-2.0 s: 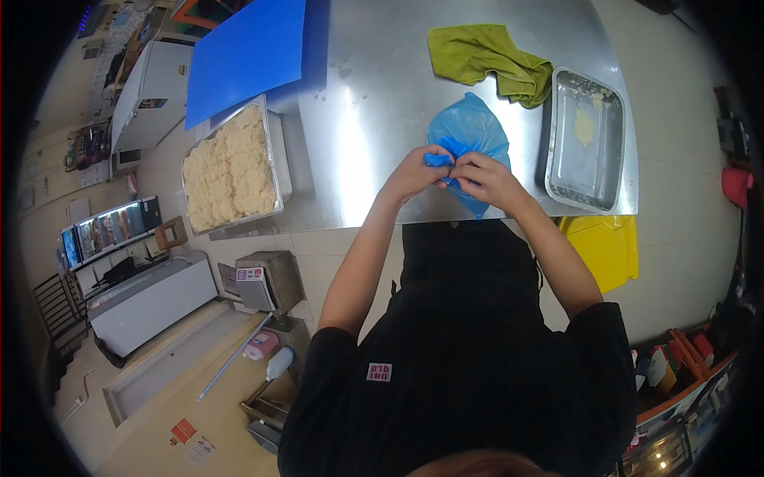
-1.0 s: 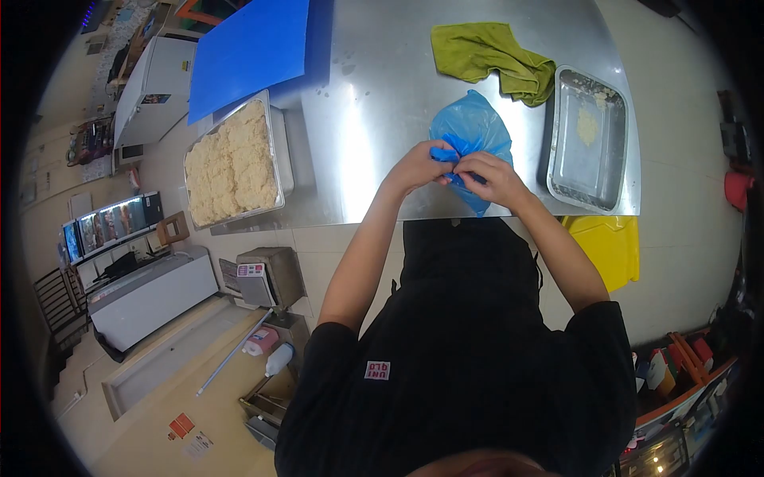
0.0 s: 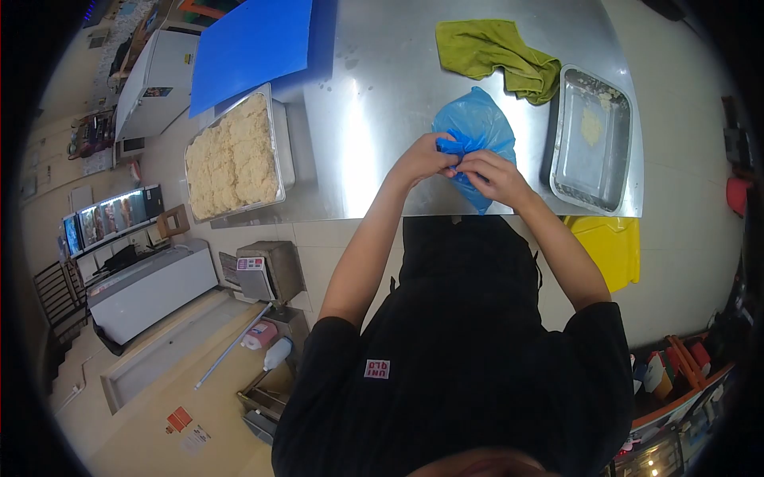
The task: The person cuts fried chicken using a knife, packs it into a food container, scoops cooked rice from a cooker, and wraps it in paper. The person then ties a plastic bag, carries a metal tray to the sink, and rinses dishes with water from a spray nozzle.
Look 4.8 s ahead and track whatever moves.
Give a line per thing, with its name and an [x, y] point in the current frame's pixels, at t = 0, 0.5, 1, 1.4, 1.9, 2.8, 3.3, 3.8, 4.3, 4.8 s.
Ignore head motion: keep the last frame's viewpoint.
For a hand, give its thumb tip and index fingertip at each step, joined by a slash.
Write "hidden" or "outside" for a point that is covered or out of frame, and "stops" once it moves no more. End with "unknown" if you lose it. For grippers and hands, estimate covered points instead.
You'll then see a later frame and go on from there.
blue plastic bag: [474, 137] [474, 138] [472, 141] [471, 143] [468, 143] [464, 142] [465, 142] [454, 157] [452, 155] [448, 161]
left hand: [460, 160]/[461, 156] [458, 155]/[460, 150] [459, 163]/[459, 158] [459, 176]/[453, 169] [456, 169]/[449, 165] [451, 163]/[446, 159] [452, 175]/[458, 164] [445, 180]/[441, 166] [461, 177]/[462, 164] [455, 168]/[457, 149]
right hand: [468, 175]/[463, 169] [464, 176]/[463, 169] [473, 171]/[473, 166] [483, 172]/[481, 169] [473, 170]/[474, 165] [471, 170]/[479, 170] [468, 169]/[478, 167] [484, 144]/[492, 144] [464, 186]/[476, 184] [450, 192]/[461, 192]

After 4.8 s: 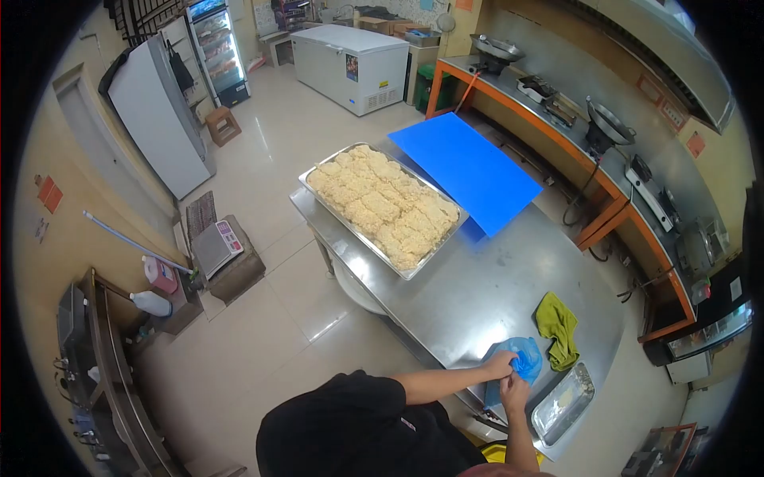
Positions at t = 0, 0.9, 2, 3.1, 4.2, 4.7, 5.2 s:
blue plastic bag: [516, 363] [516, 366] [228, 114] [275, 72] [362, 27] outside outside
left hand: [510, 369]/[519, 360] [434, 354]/[445, 343] [240, 118]/[239, 108] [277, 68]/[279, 67] [291, 64]/[291, 64] [308, 47]/[308, 48] [328, 30]/[331, 31]
right hand: [509, 378]/[511, 381] [526, 360]/[530, 362] [237, 102]/[232, 98] [285, 66]/[287, 68] [368, 20]/[369, 21] outside outside

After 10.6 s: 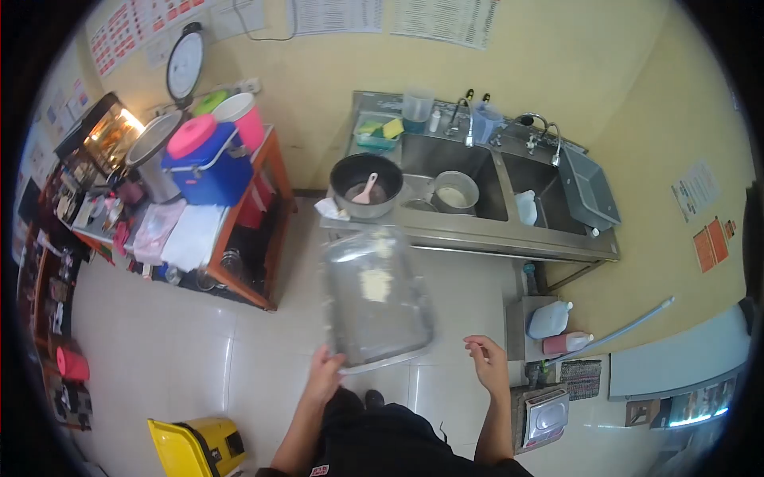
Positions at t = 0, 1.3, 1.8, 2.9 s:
metal tray with flour residue: [376, 296] [418, 216] [416, 207] [416, 207]
left hand: [340, 356]/[338, 341] [405, 212]/[397, 213] [448, 153]/[441, 148] [422, 362]/[418, 363]
right hand: [472, 344]/[467, 341] [462, 129]/[463, 126] [458, 126]/[460, 121] [463, 140]/[465, 140]

